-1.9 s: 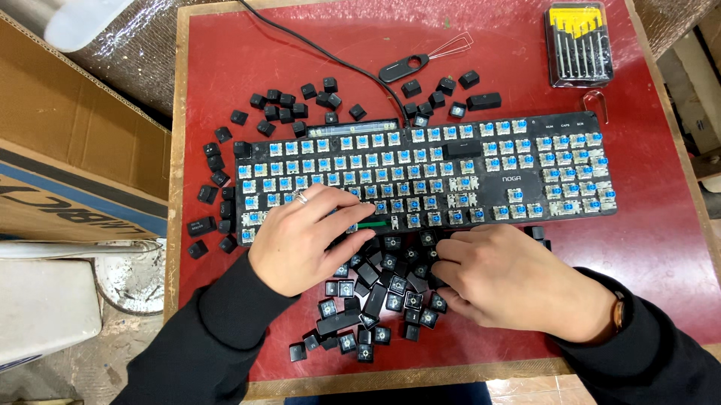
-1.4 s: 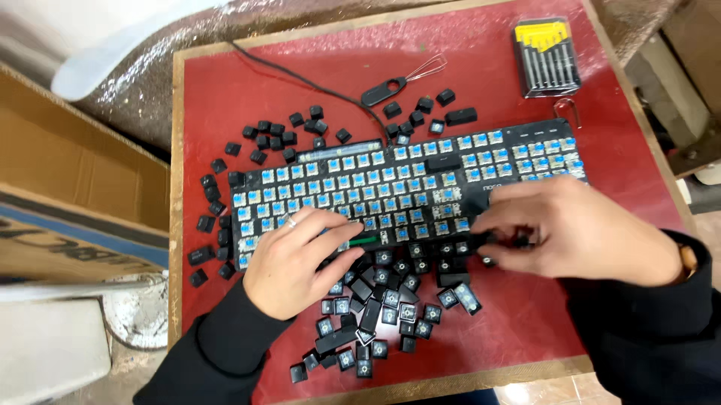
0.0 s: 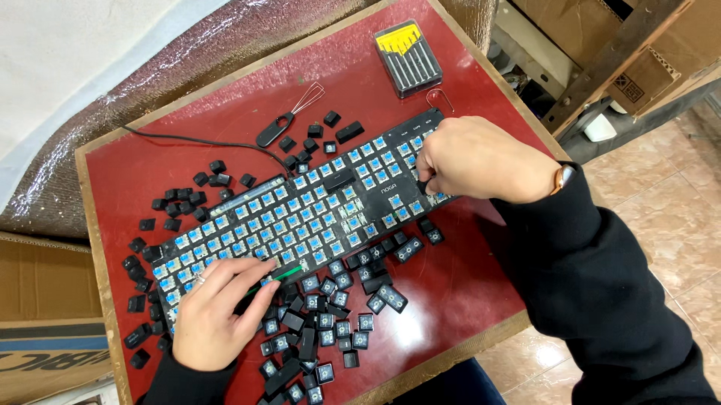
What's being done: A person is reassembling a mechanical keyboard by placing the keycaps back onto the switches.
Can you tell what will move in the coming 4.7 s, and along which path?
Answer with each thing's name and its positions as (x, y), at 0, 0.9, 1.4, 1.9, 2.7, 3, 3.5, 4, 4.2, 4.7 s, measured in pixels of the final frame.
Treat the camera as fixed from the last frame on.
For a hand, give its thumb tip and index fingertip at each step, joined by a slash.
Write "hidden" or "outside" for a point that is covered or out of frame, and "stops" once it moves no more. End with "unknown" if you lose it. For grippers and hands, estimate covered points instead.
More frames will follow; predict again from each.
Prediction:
small black keycap: hidden hidden hidden hidden (356, 272) (347, 290) (340, 322) (330, 317) (327, 314) (320, 308)
left hand: (273, 285)/(273, 264) (262, 284)/(260, 261) (263, 285)/(262, 263) (260, 282)/(259, 263) (261, 283)/(259, 264) (290, 296)/(286, 273) (339, 329)/(333, 301) (331, 321)/(331, 304) (332, 320)/(335, 303) (316, 320)/(310, 303)
right hand: (435, 185)/(438, 186) (412, 274)/(412, 256) (412, 262)/(402, 258) (420, 269)/(405, 253) (364, 273)/(356, 272) (358, 285)/(348, 299) (339, 312)/(373, 328) (333, 335)/(345, 334) (332, 335)/(334, 330) (322, 323)/(308, 296)

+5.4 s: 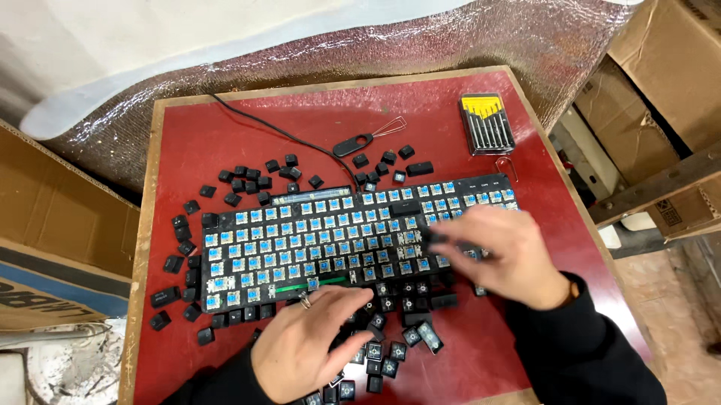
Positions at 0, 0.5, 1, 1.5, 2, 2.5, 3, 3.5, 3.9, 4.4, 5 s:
small black keycap: (429, 237) (436, 202) (430, 189) (425, 189) stops
left hand: (368, 339)/(366, 291) (356, 317)/(349, 276) (352, 315)/(350, 277) (354, 317)/(353, 282) (353, 315)/(352, 281) (352, 311)/(352, 279) (350, 310)/(348, 279) (349, 307)/(348, 277) (349, 308)/(347, 278) (349, 307)/(347, 280) (351, 308)/(349, 284)
right hand: (431, 249)/(431, 229) (439, 211)/(434, 195) (432, 196)/(427, 181) (428, 195)/(425, 182) (425, 193)/(420, 179) (425, 194)/(420, 181) (440, 211)/(430, 189) (455, 277)/(448, 273) (454, 290)/(444, 282) (458, 289)/(443, 280) (465, 284)/(455, 277)

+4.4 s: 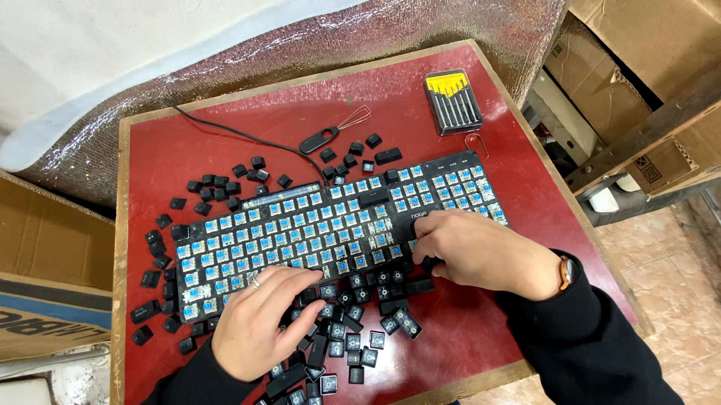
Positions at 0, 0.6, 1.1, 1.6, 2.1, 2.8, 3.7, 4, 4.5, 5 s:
small black keycap: (429, 263) (432, 261) (434, 264) (421, 173) (406, 173) stops
right hand: (437, 274)/(422, 266) (444, 268)/(432, 262) (439, 276)/(430, 265) (424, 183)/(421, 170) (409, 179)/(401, 166) (407, 181)/(406, 171) (414, 180)/(404, 160) (405, 180)/(394, 165) (428, 186)/(417, 173) (453, 268)/(474, 245)

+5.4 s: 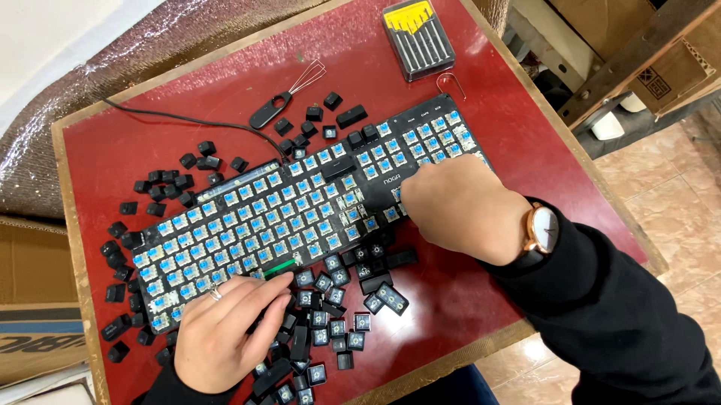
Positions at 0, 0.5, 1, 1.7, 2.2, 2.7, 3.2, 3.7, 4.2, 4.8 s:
small black keycap: (427, 230) (427, 230) (422, 228) (388, 194) (379, 122) stops
left hand: (287, 297)/(288, 275) (284, 297)/(285, 277) (286, 297)/(287, 278) (282, 300)/(284, 282) (283, 302)/(287, 285) (284, 302)/(288, 287) stops
right hand: (445, 203)/(435, 213) (445, 201)/(469, 203) (426, 242)/(438, 243) (404, 191)/(375, 192) (379, 135)/(375, 120) (377, 142)/(371, 123) (381, 139)/(372, 111) (384, 139)/(378, 126) (394, 140)/(377, 113) (382, 142)/(370, 119)

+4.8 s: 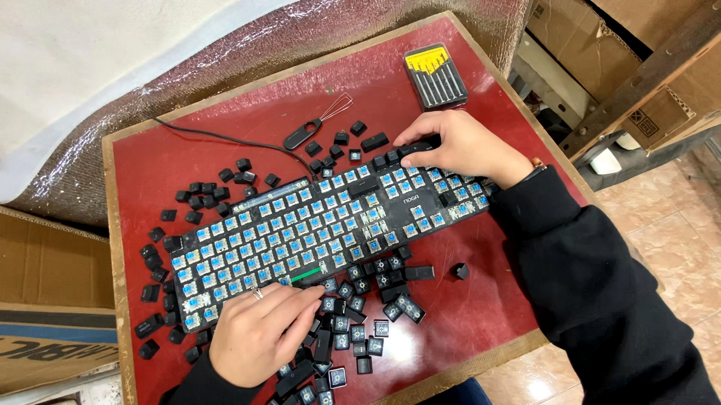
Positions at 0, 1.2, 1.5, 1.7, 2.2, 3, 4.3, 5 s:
left hand: (316, 302)/(322, 290) (316, 304)/(320, 290) (314, 305)/(321, 291) (314, 305)/(321, 291) (314, 304)/(320, 292) (321, 297)/(318, 247) (324, 294)/(319, 246) (329, 294)/(321, 247)
right hand: (405, 164)/(394, 144) (413, 154)/(403, 146) (413, 154)/(403, 146) (413, 152)/(402, 146) (407, 161)/(398, 151) (407, 162)/(402, 148) (408, 161)/(402, 147) (407, 154)/(402, 138)

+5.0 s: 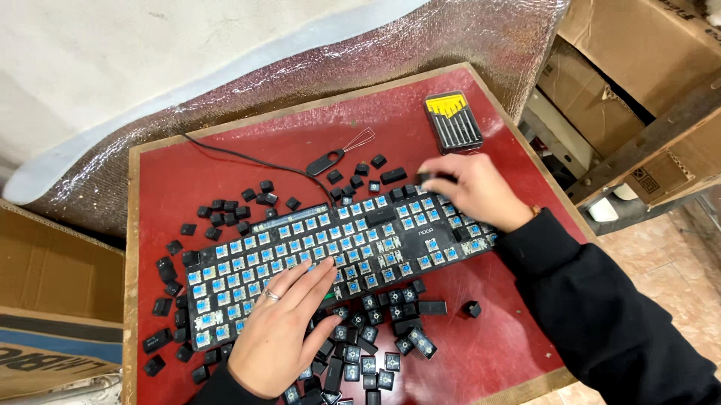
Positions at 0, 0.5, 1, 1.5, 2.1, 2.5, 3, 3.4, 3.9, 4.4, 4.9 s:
small black keycap: (425, 178) (410, 207) (399, 209) stops
long black keycap: (431, 307) (431, 307) (431, 307) (431, 307) (431, 307) (431, 307) (417, 306) (417, 302) (503, 222) stops
left hand: (340, 318)/(336, 270) (336, 317)/(334, 269) (334, 315)/(334, 268) (328, 309)/(333, 269) (328, 314)/(334, 272) (328, 311)/(334, 271) (329, 312)/(334, 271) (328, 313)/(334, 272) (326, 312)/(332, 271) stops
right hand: (423, 187)/(418, 172) (415, 213)/(402, 197) (401, 215)/(396, 202) (405, 210)/(397, 203) (444, 207)/(434, 210) (433, 322)/(461, 302) (423, 321)/(429, 309) (421, 312)/(433, 303) (508, 230)/(503, 216) (517, 242)/(489, 215) (506, 245)/(493, 214)

